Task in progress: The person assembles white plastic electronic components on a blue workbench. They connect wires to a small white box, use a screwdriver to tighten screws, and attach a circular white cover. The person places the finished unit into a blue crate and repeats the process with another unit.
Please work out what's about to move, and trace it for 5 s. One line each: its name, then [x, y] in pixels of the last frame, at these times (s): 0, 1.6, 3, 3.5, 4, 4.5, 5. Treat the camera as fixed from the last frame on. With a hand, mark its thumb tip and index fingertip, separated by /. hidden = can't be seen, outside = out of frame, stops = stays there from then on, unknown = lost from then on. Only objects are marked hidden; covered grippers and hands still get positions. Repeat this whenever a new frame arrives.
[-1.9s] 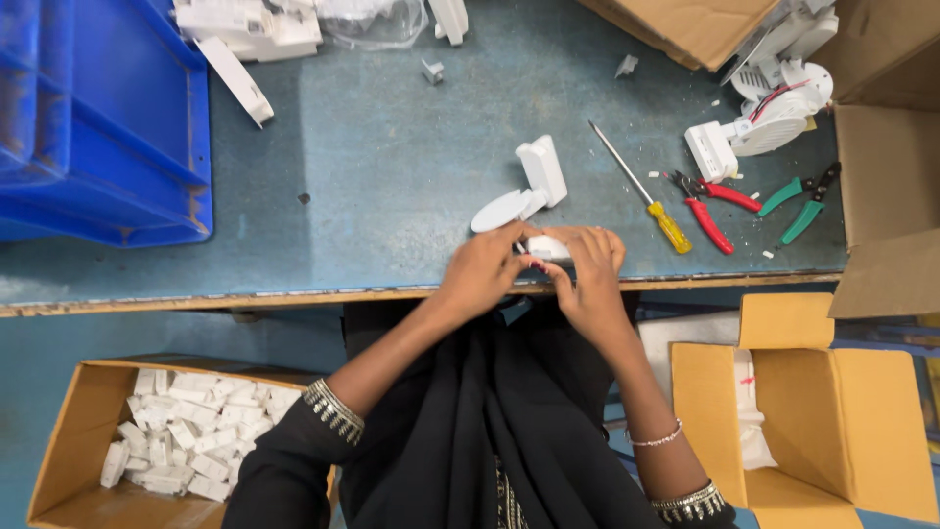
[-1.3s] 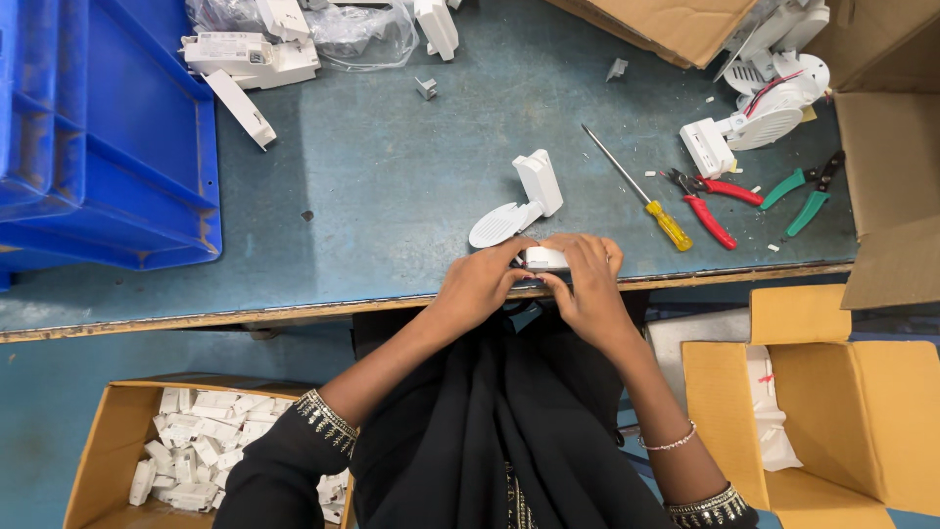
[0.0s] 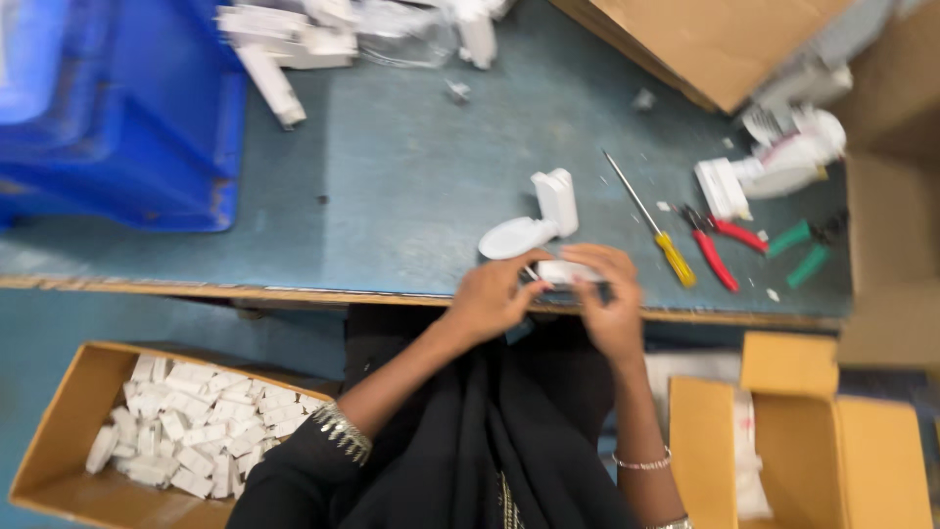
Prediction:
right hand: [579, 276]/[577, 258] [626, 227]/[612, 236] [632, 219]/[616, 228] [636, 227]/[620, 235] [616, 227]/[603, 233] stops

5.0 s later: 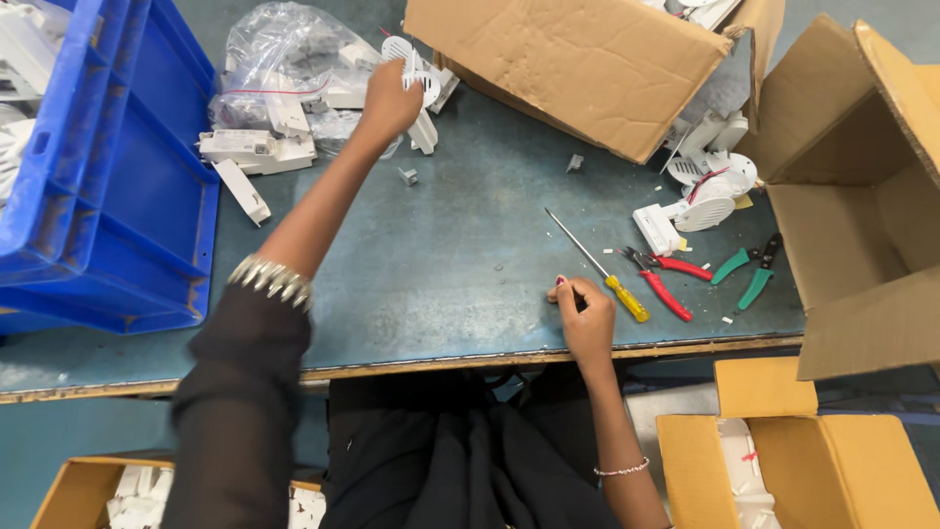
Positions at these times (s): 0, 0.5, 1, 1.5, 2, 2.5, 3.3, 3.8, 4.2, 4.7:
white track adapter with round cover: [421, 109] [435, 103] [470, 169] stops
white track adapter with round cover: [402, 56] [402, 56] [414, 56] [442, 85] [415, 147] [364, 324] [367, 319] [382, 295] [380, 297] [383, 284]
left hand: [418, 82]/[411, 68] [419, 52]/[416, 57] [470, 98]/[462, 95] [436, 45]/[422, 52] [403, 129]/[400, 142] [365, 255]/[371, 248] [353, 330]/[367, 290] [375, 294]/[349, 234] [427, 338]/[417, 319] [431, 310]/[433, 303]
right hand: [562, 280]/[556, 291] [571, 275]/[563, 290] [572, 277]/[564, 292] [584, 279]/[571, 293] [564, 271]/[558, 283] [446, 235]/[448, 210] [422, 352]/[423, 338] [443, 321]/[447, 317] [447, 311]/[447, 311] [449, 310]/[446, 305]

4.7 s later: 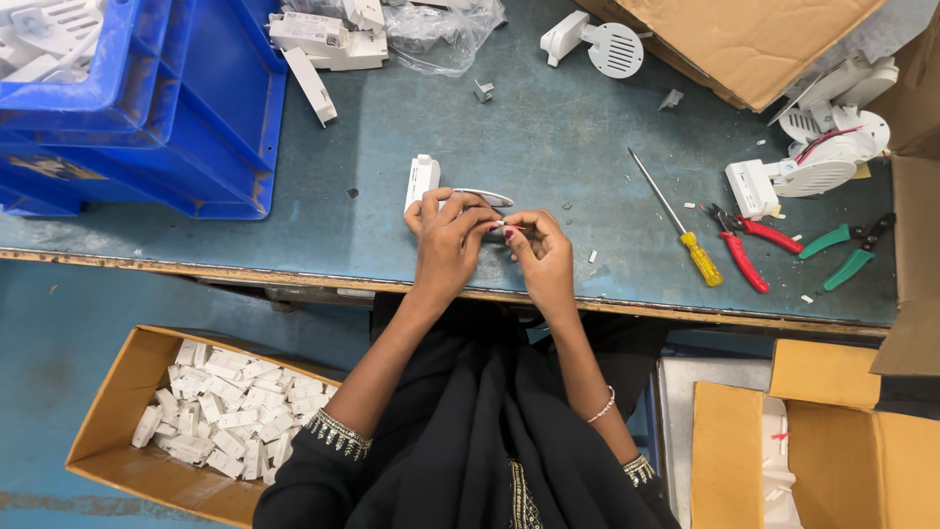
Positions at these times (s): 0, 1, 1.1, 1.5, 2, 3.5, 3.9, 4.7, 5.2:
white track adapter with round cover: [444, 193] [458, 193] [458, 193] [457, 197] [469, 196] [461, 204] [461, 202] [447, 203] [435, 207]
right hand: [509, 228]/[506, 223] [517, 225]/[516, 217] [515, 227]/[514, 218] [514, 229]/[516, 226] [530, 221]/[533, 220] [511, 233]/[505, 228] [516, 221]/[517, 213] [513, 214]/[512, 215] [310, 129]/[292, 86]

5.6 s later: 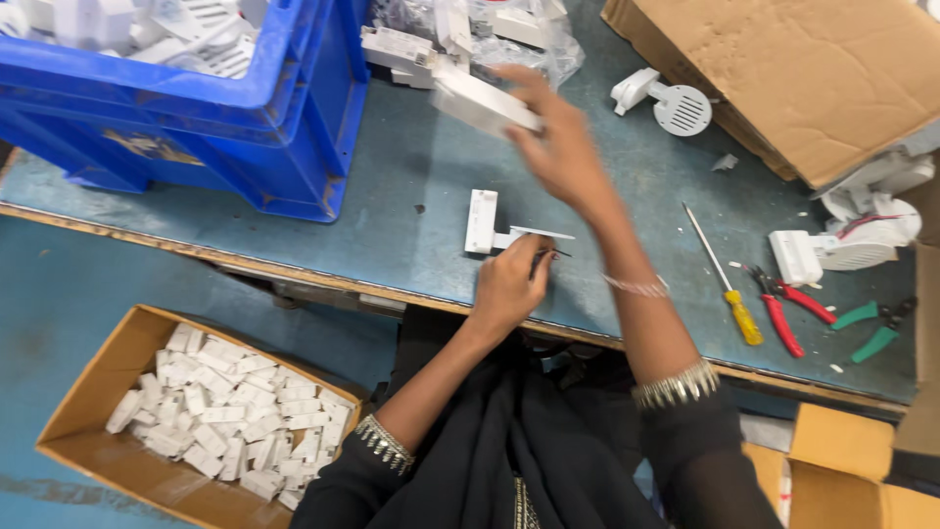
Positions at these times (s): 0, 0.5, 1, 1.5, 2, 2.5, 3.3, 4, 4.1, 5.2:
white track adapter with round cover: [504, 229] [503, 241] [514, 246] [513, 247] [521, 250] [526, 253] [520, 248] [529, 253] stops
small white driver box: [485, 101] [630, 288] [623, 280] [633, 305] [605, 305] [601, 301] [598, 298] [608, 305] stops
yellow-handled screwdriver: [723, 276] [723, 276] [723, 276] [723, 276] [723, 276] [723, 276] [723, 276] [713, 273] [734, 275] [687, 308]
left hand: [549, 255]/[546, 246] [556, 261]/[550, 252] [564, 266]/[559, 261] [563, 266]/[559, 260] [566, 277]/[560, 271] [573, 280]/[565, 272] [573, 275]/[570, 269] [575, 291]/[572, 284] stops
right hand: [512, 135]/[501, 95] [645, 315]/[653, 300] [658, 287]/[645, 259] [637, 323]/[645, 285] [643, 309]/[656, 285] [589, 281]/[593, 275] [582, 277]/[587, 279] [728, 318]/[744, 309] [756, 313]/[772, 306] [846, 304]/[781, 328]

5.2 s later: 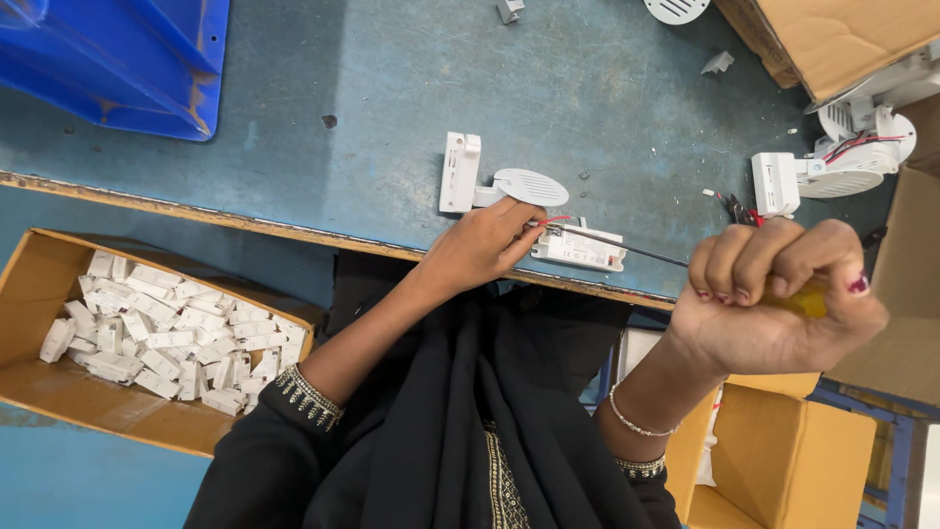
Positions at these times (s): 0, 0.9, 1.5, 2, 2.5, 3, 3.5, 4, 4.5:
yellow-handled screwdriver: [676, 263] [665, 265] [639, 254] [635, 254] [644, 262] [658, 269] [647, 266] [616, 240] [651, 253]
left hand: [539, 233]/[539, 217] [540, 233]/[540, 217] [540, 233]/[539, 218] [535, 234]/[538, 221] [546, 226]/[539, 219] [550, 233]/[541, 217] [560, 229]/[544, 220] [553, 221]/[552, 208] [547, 235]/[546, 222]
right hand: [885, 277]/[790, 301] [891, 299]/[764, 315] [829, 254]/[719, 303] [817, 245]/[715, 300] [823, 248]/[722, 302] [843, 259]/[738, 308] [810, 257]/[723, 307] [734, 206]/[688, 256] [825, 227]/[745, 288]

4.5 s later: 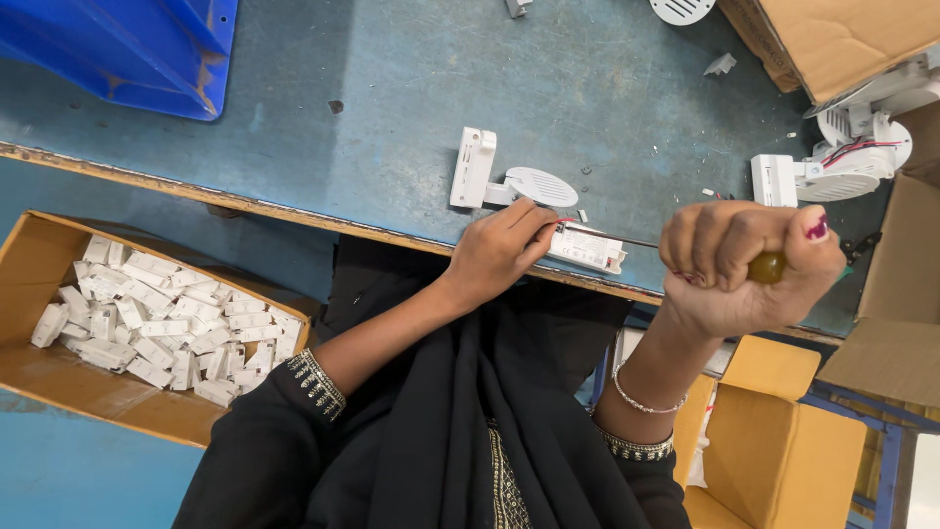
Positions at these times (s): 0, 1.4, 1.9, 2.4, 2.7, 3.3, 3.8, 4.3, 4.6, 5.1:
white track adapter with round cover: [504, 179] [504, 176] [508, 176] [513, 172] [518, 169] [526, 161] stops
yellow-handled screwdriver: [658, 247] [642, 227] [645, 228] [661, 227] [660, 230] [664, 233] [669, 232] [681, 251] [741, 290] [750, 245]
right hand: [830, 224]/[748, 284] [793, 157]/[726, 245] [790, 158]/[723, 245] [820, 163]/[739, 251] [821, 166]/[735, 251] [813, 170]/[731, 249] [825, 172]/[736, 252] [849, 215]/[761, 271] [936, 307]/[850, 335] [834, 287]/[830, 285]

